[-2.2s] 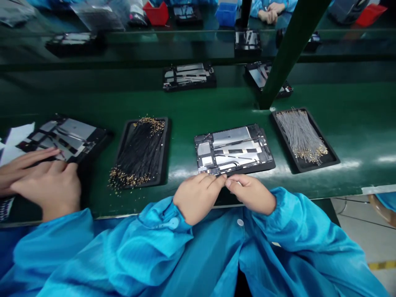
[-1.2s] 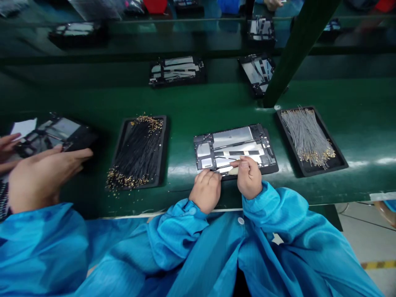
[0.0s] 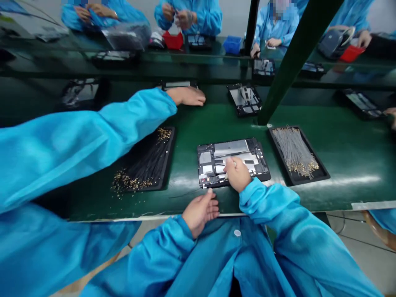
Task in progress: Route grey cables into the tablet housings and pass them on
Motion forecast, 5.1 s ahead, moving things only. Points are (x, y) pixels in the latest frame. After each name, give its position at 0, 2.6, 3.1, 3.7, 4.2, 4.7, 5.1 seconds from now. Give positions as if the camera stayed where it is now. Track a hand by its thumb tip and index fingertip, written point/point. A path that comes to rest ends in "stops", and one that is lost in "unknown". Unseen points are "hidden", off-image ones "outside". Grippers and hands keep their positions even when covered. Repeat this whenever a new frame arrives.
cream plastic pry tool: (225, 168) hidden hidden (266, 192) (257, 173) (252, 173) (259, 172)
thin grey cable: hidden hidden (230, 214) (232, 171) (233, 167) (232, 167) (233, 148)
left hand: (210, 187)/(214, 194) (203, 180)/(221, 175) (226, 202)/(230, 204) (239, 180)/(240, 180) (240, 177)/(239, 178) (239, 177)/(239, 178) (217, 161)/(215, 161)

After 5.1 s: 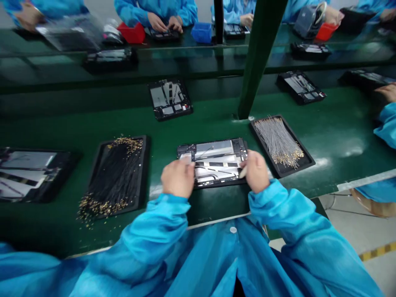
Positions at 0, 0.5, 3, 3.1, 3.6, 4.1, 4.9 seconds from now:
open black tablet housing: (213, 163) (207, 161) (160, 99) stops
cream plastic pry tool: (243, 172) (261, 182) (214, 217) (214, 217) (210, 210) (227, 210) (222, 201)
thin grey cable: (213, 151) (206, 145) hidden hidden hidden hidden hidden
thin black cable: hidden hidden (114, 233) (112, 235) (139, 228) (158, 215) (175, 215)
left hand: (198, 168)/(198, 168) (180, 169)/(178, 169) (109, 217)/(116, 225) (127, 221)/(123, 229) (158, 216)/(163, 213) (172, 216)/(172, 211) (203, 204)/(205, 201)
right hand: (250, 156)/(245, 155) (271, 166)/(265, 167) (203, 217)/(203, 210) (203, 216)/(202, 210) (197, 205)/(196, 202) (208, 185)/(206, 184) (218, 180)/(220, 174)

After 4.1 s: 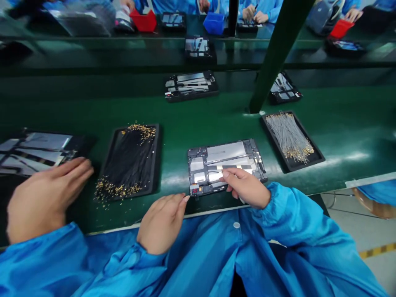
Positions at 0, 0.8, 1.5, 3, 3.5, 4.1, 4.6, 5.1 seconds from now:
cream plastic pry tool: (241, 198) (234, 190) (224, 185) (225, 185) hidden hidden hidden hidden
thin black cable: (173, 199) (188, 201) (184, 203) (199, 197) (206, 189) hidden hidden hidden
thin grey cable: hidden hidden hidden hidden hidden (290, 142) (303, 163) (205, 207)
left hand: (187, 201)/(186, 197) (215, 193)/(216, 190) (214, 193)/(216, 190) (215, 198)/(216, 200) (214, 196)/(214, 200) (207, 193)/(213, 196) (219, 204)/(220, 201) (233, 215)/(236, 215)
right hand: (223, 173)/(220, 173) (232, 169)/(231, 164) (230, 177)/(227, 171) (219, 165)/(216, 164) unknown

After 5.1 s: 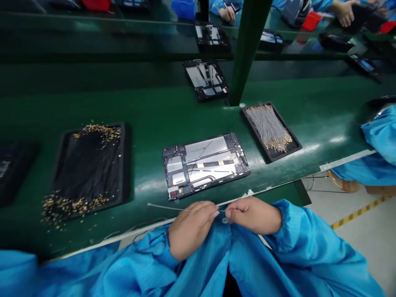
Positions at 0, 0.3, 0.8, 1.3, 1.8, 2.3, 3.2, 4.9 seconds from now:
open black tablet housing: (205, 164) (205, 164) (205, 164) (205, 164) (205, 164) (205, 162) (175, 137) (30, 82)
open black tablet housing: (206, 80) (206, 80) (206, 80) (206, 80) (206, 80) (206, 80) (206, 80) (181, 106)
cream plastic pry tool: hidden hidden (246, 178) (238, 173) (237, 173) (237, 171) (216, 195) hidden
thin grey cable: (186, 210) (186, 205) (203, 181) (207, 173) (208, 172) (204, 149) (178, 119) hidden
left hand: (216, 213)/(220, 212) (222, 207)/(227, 201) (225, 179)/(224, 180) (225, 180)/(225, 181) (225, 179)/(225, 179) (201, 169)/(203, 168) (177, 152)/(176, 155) (146, 114)/(149, 130)
right hand: (227, 213)/(225, 223) (227, 205)/(231, 212) (250, 155)/(247, 155) (247, 166)/(244, 160) (245, 166)/(237, 167) (242, 151)/(236, 155) (197, 172)/(199, 176) unknown

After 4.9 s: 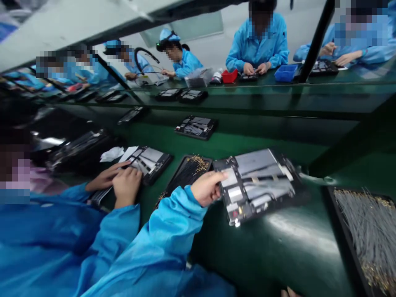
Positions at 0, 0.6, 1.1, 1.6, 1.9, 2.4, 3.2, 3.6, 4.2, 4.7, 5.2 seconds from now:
open black tablet housing: (260, 185) (253, 240) stops
cream plastic pry tool: hidden (253, 289) (254, 287) (242, 257) (245, 244) (249, 244) (256, 243) (250, 240) (249, 242) (247, 243) (247, 250)
thin black cable: hidden hidden hidden (182, 186) (186, 215) (197, 235) (211, 239) (209, 236) (205, 240) (219, 243) (224, 253)
left hand: (230, 175)/(226, 187) (188, 187)/(190, 188) (187, 185)/(188, 187) (183, 188)/(186, 185) (200, 219)/(205, 214) (210, 243)/(217, 238) (239, 240)/(241, 235) (238, 239)/(241, 235) (236, 239)/(241, 233) (214, 233)/(214, 237) (229, 276)/(232, 267)

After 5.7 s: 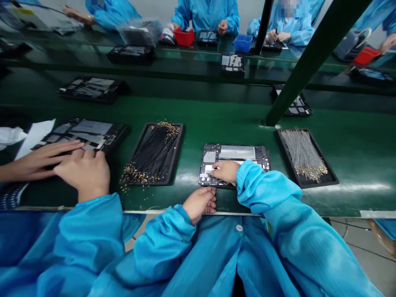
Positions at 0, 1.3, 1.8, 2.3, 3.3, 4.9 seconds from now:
cream plastic pry tool: hidden hidden hidden hidden (262, 184) (279, 206)
thin grey cable: hidden hidden hidden hidden (237, 173) (235, 156)
left hand: (218, 192)/(217, 192) (212, 180)/(217, 189) (213, 181)/(217, 189) (234, 208)/(241, 194) (244, 185)/(244, 184) (207, 173)/(203, 175)

